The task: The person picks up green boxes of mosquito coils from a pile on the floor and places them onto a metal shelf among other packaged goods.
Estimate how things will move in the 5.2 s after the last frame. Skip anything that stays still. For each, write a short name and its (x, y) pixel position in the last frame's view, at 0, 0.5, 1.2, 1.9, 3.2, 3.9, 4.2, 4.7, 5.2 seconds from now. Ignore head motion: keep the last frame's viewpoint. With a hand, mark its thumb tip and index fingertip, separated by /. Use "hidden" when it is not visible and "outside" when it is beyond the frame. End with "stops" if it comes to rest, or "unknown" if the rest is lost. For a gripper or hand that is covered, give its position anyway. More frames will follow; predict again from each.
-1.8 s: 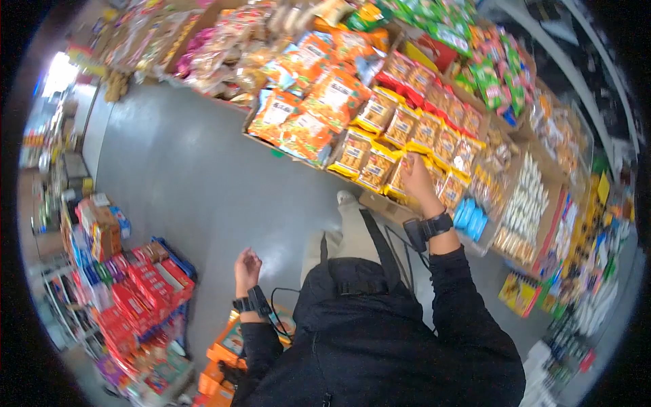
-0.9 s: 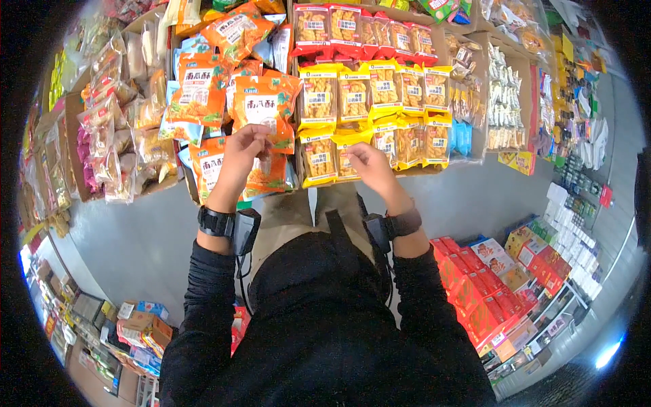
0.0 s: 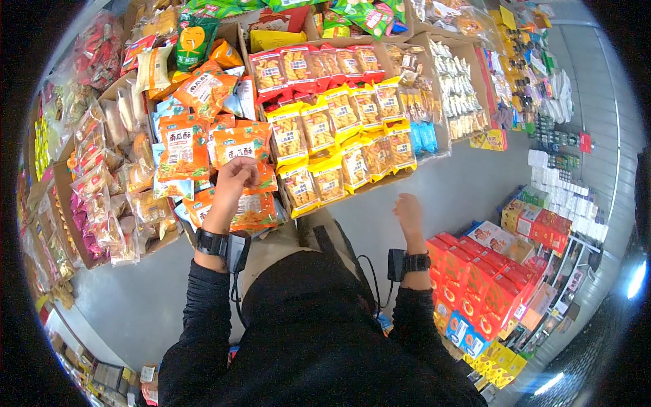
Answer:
left hand: (251, 167)/(257, 165) (268, 178)/(277, 175) (283, 175)/(290, 174) (272, 196)/(275, 198) (328, 171)/(333, 170) (328, 174)/(334, 174) (359, 171)/(362, 177) (443, 213)/(442, 213) (493, 278)/(497, 273)
right hand: (398, 202)/(399, 196) (382, 197)/(384, 189) (348, 194)/(349, 184) (435, 205)/(423, 218) (354, 189)/(353, 180) (391, 189)/(394, 172) (401, 193)/(400, 182) (455, 251)/(452, 249) (498, 270)/(500, 254)

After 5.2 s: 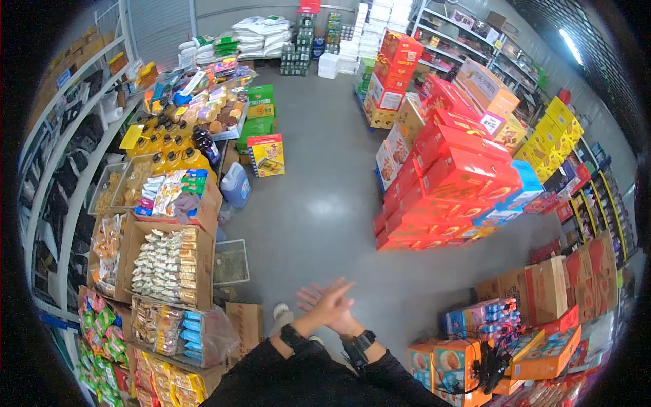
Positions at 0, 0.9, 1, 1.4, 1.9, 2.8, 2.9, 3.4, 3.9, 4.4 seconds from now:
left hand: (351, 301)/(352, 283) (227, 223)/(224, 222) (227, 215)/(223, 215) (231, 167)/(230, 170) (259, 120)/(263, 121) (317, 72)/(318, 74) (320, 71)/(321, 73) (322, 61)/(321, 62) (305, 60)/(305, 61) (305, 50)/(306, 51)
right hand: (342, 288)/(314, 284) (345, 184)/(339, 185) (348, 171)/(343, 171) (329, 128)/(327, 130) (323, 114)/(321, 115) (386, 92)/(385, 92) (384, 89)/(383, 89) (353, 64)/(354, 64) (362, 62)/(362, 63) (334, 36)/(333, 37)

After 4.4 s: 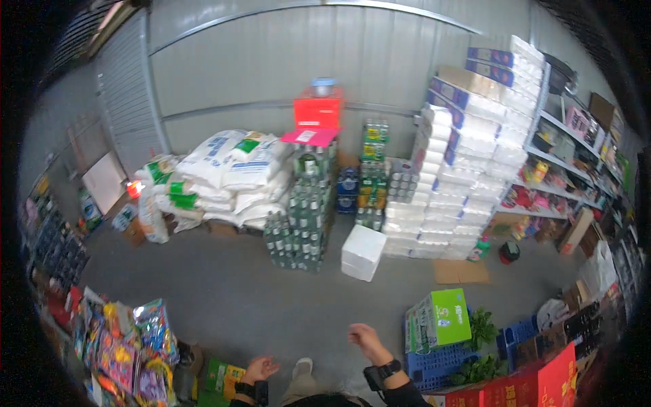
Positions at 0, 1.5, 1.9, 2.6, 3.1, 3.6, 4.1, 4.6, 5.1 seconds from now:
left hand: (268, 355)/(273, 357) (388, 208)/(389, 210) (426, 146)/(428, 137) (482, 192)/(486, 190) (500, 210)/(499, 212) (526, 213)/(524, 214) (552, 220)/(551, 221) (562, 221)/(561, 222) (572, 216)/(572, 216)
right hand: (357, 328)/(352, 328) (450, 254)/(449, 254) (451, 214)/(451, 216) (504, 233)/(502, 233) (517, 249)/(516, 248) (544, 224)/(544, 225) (572, 250)/(571, 252) (578, 241)/(578, 242) (587, 241)/(586, 242)

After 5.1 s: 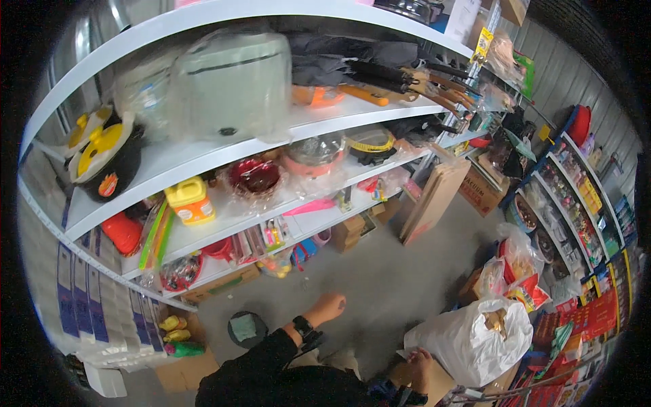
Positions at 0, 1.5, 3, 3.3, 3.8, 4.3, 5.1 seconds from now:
dark red dishes in clear plastic wrap: (254, 177) (254, 177) (256, 194) stops
left hand: (343, 306)/(342, 303) (253, 235)/(242, 219) (265, 223)/(255, 204) (265, 223)/(255, 206) (263, 222)/(254, 206) (259, 217)/(248, 201) (259, 223)/(255, 203)
right hand: (417, 351)/(417, 346) (284, 214)/(285, 212) (265, 200)/(263, 200) (265, 193)/(261, 191) (264, 204)/(261, 199) (262, 204)/(257, 195) unknown

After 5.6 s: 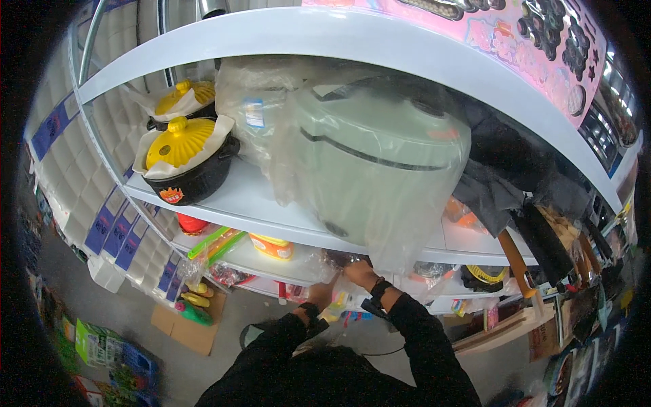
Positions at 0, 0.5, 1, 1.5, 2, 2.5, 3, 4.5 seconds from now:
left hand: (328, 291)/(336, 273) (332, 296)/(330, 276) (329, 297)/(329, 280) (329, 299)/(331, 279) (314, 312)/(316, 302) (316, 312)/(316, 301) (314, 298)/(317, 287) (328, 280)/(323, 283)

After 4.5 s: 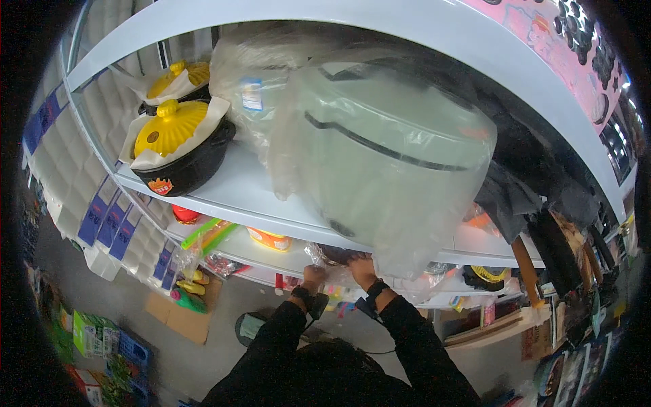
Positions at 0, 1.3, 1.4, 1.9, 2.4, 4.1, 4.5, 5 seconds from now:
dark red dishes in clear plastic wrap: (340, 254) (342, 255) (344, 255) (343, 254) (327, 271) hidden hidden (167, 300)
left hand: (327, 272)/(322, 275) (304, 289)/(299, 280) (292, 298)/(287, 289) (257, 350)/(252, 344) (231, 377)/(226, 372) (96, 362)/(97, 360) (88, 339)/(90, 336) (126, 351)/(130, 349)
right hand: (349, 267)/(352, 264) (324, 259)/(324, 249) (324, 260)/(324, 253) (331, 258)/(334, 253) (337, 274)/(336, 259) (90, 353)/(93, 366) (89, 330)/(88, 332) (143, 376)/(140, 372)

